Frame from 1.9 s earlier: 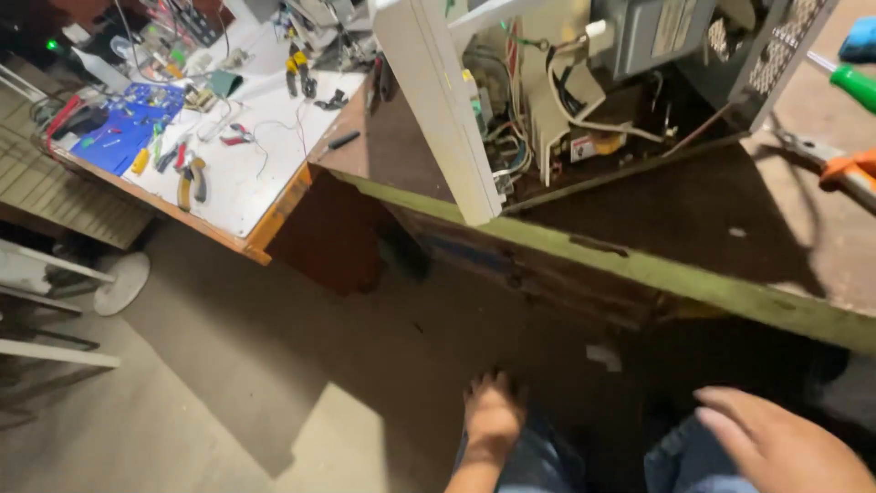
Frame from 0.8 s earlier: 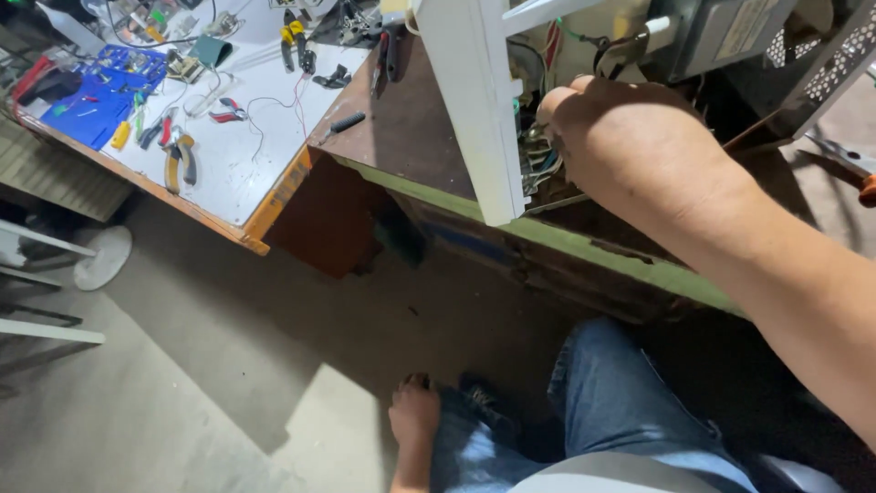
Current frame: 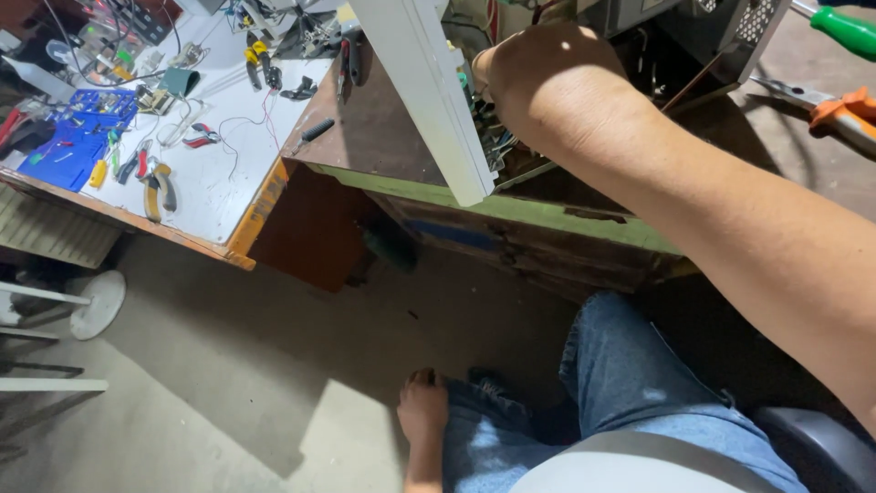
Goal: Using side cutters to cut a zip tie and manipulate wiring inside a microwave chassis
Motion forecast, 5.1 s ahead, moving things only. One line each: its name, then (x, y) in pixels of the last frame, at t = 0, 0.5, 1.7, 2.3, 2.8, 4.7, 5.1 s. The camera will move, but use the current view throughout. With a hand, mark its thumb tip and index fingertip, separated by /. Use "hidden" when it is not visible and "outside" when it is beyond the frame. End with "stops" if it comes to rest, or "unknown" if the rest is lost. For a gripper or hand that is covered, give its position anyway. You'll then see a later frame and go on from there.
orange-handled long-nose pliers: (832, 112) (832, 112) (832, 112) (832, 112) (832, 112) (756, 186) (554, 155)
left hand: (438, 374)/(435, 377) (439, 376)/(435, 372) (443, 373)/(440, 373) (442, 373)/(439, 369) (443, 373)/(439, 367) (513, 163)/(491, 138) (517, 179)/(493, 149)
right hand: (549, 100)/(509, 102) (544, 104)/(498, 96) (549, 123)/(520, 117) (542, 126)/(497, 107) (527, 130)/(497, 126) (735, 235)/(705, 204) (571, 193)/(603, 210)

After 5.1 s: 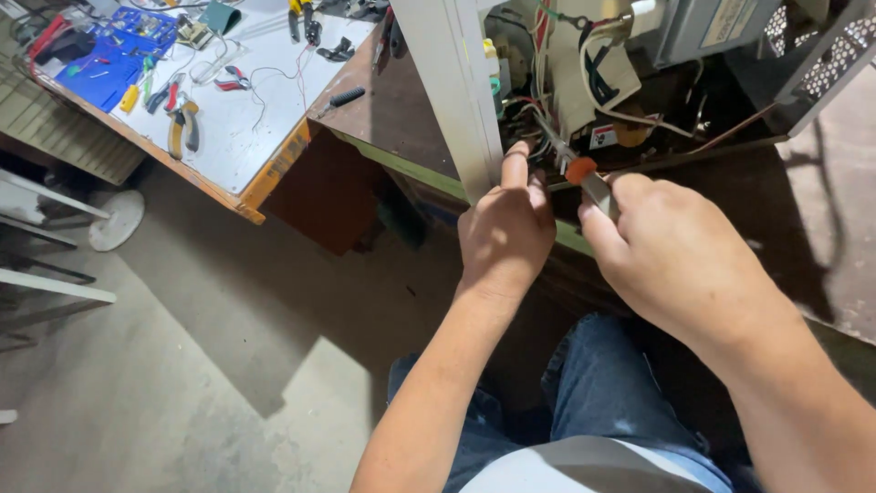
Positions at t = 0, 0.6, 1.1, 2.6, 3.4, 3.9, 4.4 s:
orange-handled long-nose pliers: (580, 171) (559, 164) (562, 157) (559, 159) (550, 161) (577, 165) (564, 182)
left hand: (539, 184)/(522, 147) (536, 193)/(521, 143) (543, 188)/(521, 143) (543, 194)/(516, 145) (477, 175)/(449, 133) (482, 198)/(449, 152) (513, 207)/(508, 177)
right hand: (590, 211)/(619, 234) (577, 202)/(604, 219) (572, 195)/(588, 218) (567, 195)/(579, 216) (560, 212)/(569, 219) (584, 211)/(606, 232) (581, 218)/(605, 243)

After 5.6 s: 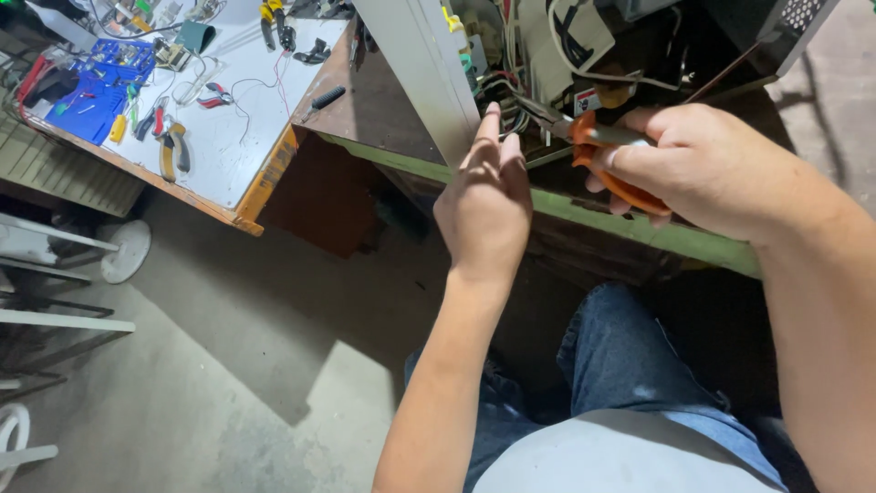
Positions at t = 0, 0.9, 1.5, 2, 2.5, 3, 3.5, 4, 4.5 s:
orange-handled long-nose pliers: (586, 136) (577, 144) (550, 128) (546, 130) (540, 140) (532, 146) stops
left hand: (508, 140)/(496, 112) (504, 114)/(504, 120) (459, 178)/(442, 151) (457, 179)/(437, 153) (458, 180)/(427, 149) (464, 179)/(432, 143) (467, 176)/(434, 143) (461, 178)/(436, 144) (496, 191)/(485, 178)
right hand: (608, 158)/(606, 198) (593, 184)/(629, 200) (562, 165)/(576, 179) (552, 166)/(567, 180) (544, 174)/(569, 173) (531, 187)/(547, 170) (529, 190)/(545, 172) (536, 187)/(552, 175) (537, 182)/(549, 175)

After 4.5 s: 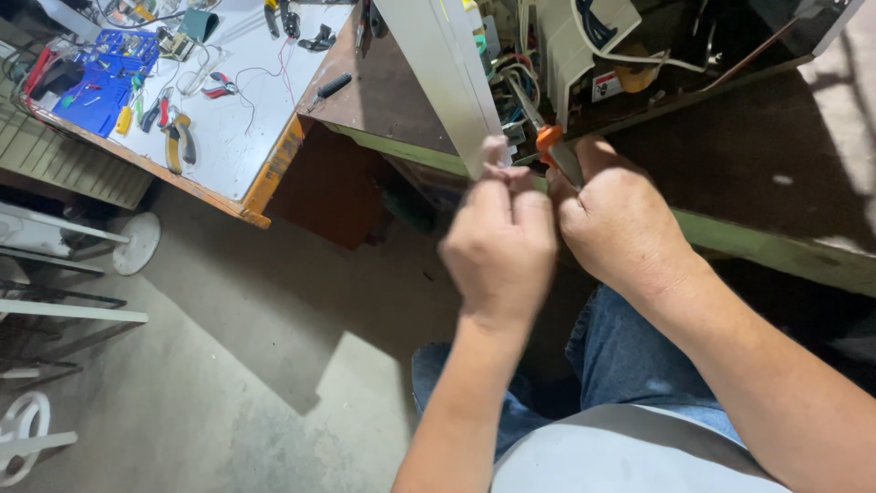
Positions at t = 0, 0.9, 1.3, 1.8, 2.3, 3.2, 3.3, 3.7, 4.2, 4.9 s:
left hand: (511, 185)/(500, 172) (556, 176)/(535, 125) (557, 176)/(533, 125) (565, 178)/(535, 126) (567, 184)/(535, 130) (572, 180)/(542, 122) (573, 181)/(543, 123) (573, 184)/(543, 126) (567, 188)/(537, 128) (485, 171)/(430, 116)
right hand: (553, 176)/(565, 168) (531, 169)/(556, 170) (538, 175)/(562, 174) (542, 182)/(561, 167) (541, 195)/(554, 180) (548, 193)/(558, 177) (555, 198)/(564, 180) (562, 199)/(569, 177) (552, 202)/(561, 181) (529, 183)/(552, 169)

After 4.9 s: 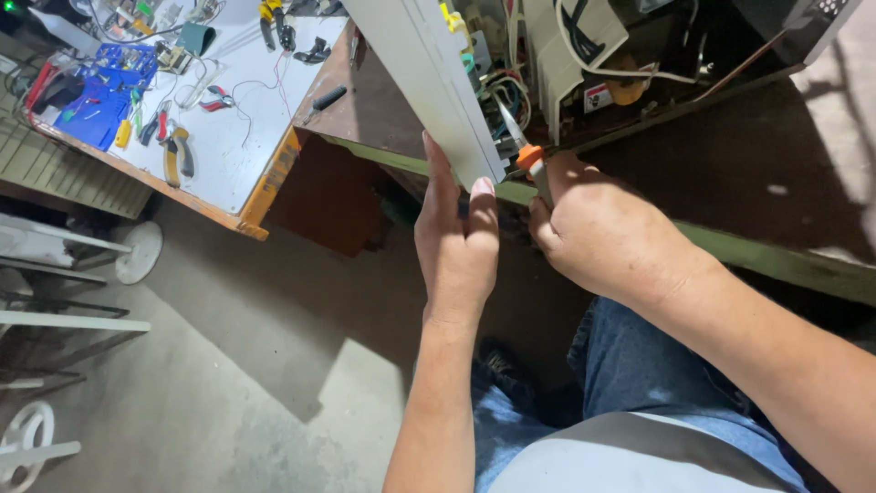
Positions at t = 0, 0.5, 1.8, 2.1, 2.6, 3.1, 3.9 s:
orange-handled long-nose pliers: (530, 157) (571, 162) (537, 146) (528, 134) (575, 156) (594, 162) (588, 187)
left hand: (479, 184)/(422, 131) (475, 219)/(464, 182) (548, 194)/(529, 147) (532, 195)/(519, 149) (525, 177)/(503, 136) (511, 136)/(503, 128) (495, 151)/(500, 139)
right hand: (523, 194)/(546, 179) (574, 202)/(593, 217) (555, 174)/(577, 196) (583, 198)/(590, 194) (598, 183)/(603, 220) (617, 189)/(613, 217) (601, 212)/(618, 248)

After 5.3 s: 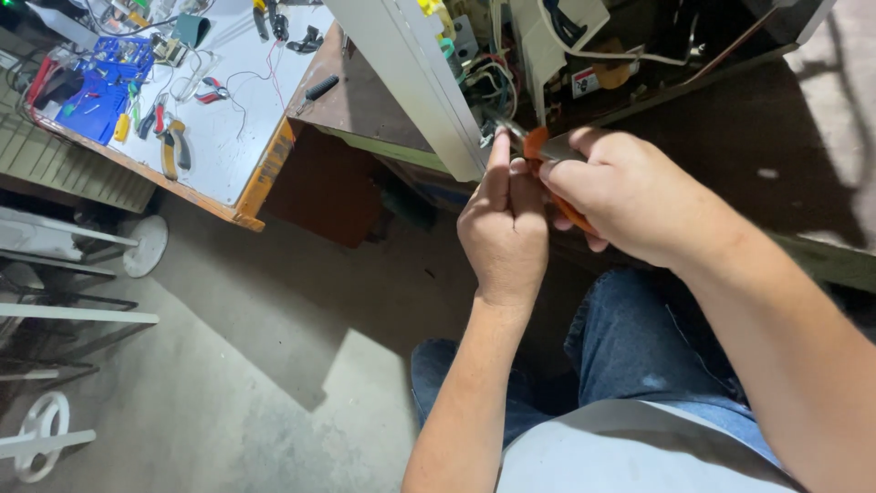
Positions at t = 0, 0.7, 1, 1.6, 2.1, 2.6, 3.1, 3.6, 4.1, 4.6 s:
orange-handled long-nose pliers: (538, 145) (536, 128) (528, 134) (517, 136) (503, 149) (504, 140) (515, 147) (509, 147) (541, 130) (545, 130)
left hand: (517, 172)/(505, 133) (528, 158)/(507, 119) (519, 162)/(500, 119) (514, 164)/(495, 119) (455, 161)/(415, 124) (460, 166)/(417, 122) (496, 199)/(489, 163) (497, 194)/(495, 171) (475, 217)/(473, 180) (474, 219)/(474, 190)
right hand: (553, 173)/(563, 201) (543, 161)/(554, 164) (531, 164)/(555, 176) (506, 177)/(534, 175) (499, 198)/(522, 206) (515, 194)/(533, 191) (524, 186)/(547, 208) (518, 186)/(548, 207) (577, 203)/(588, 189) (588, 212)/(597, 193)

